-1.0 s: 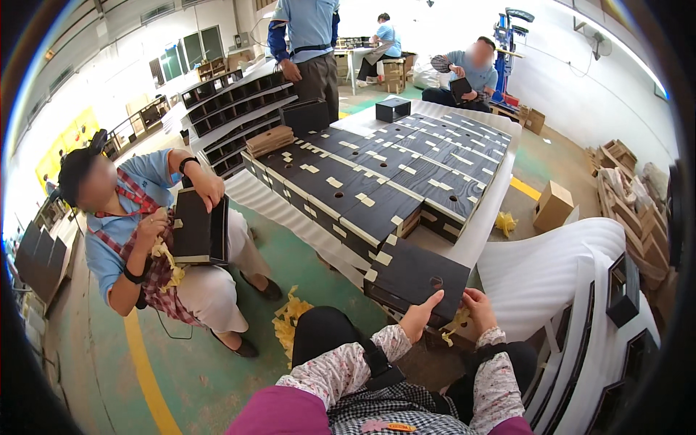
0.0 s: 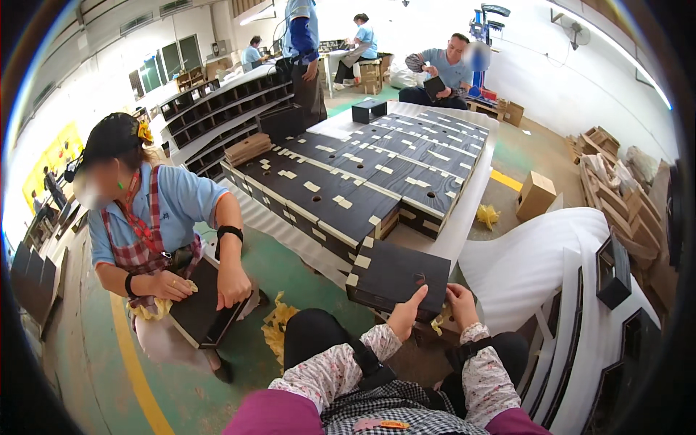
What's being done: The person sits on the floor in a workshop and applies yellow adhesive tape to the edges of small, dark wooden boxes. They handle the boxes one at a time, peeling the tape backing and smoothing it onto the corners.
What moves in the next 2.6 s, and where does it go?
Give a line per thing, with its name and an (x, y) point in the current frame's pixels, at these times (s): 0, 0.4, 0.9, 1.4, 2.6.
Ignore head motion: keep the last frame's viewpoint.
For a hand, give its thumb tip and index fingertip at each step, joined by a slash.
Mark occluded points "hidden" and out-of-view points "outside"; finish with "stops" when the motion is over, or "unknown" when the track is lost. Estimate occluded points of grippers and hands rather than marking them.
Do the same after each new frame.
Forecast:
dark wooden box with round hole and tape tabs: (399, 278) (400, 279) (398, 278) (395, 276) (426, 284)
left hand: (425, 288)/(432, 290) (424, 288)/(430, 289) (422, 289)/(426, 287) (418, 289)/(422, 289) (415, 300)/(416, 291)
right hand: (446, 289)/(444, 288) (446, 286)/(448, 286) (445, 288)/(448, 290) (446, 288)/(446, 286) (485, 261)/(485, 256)

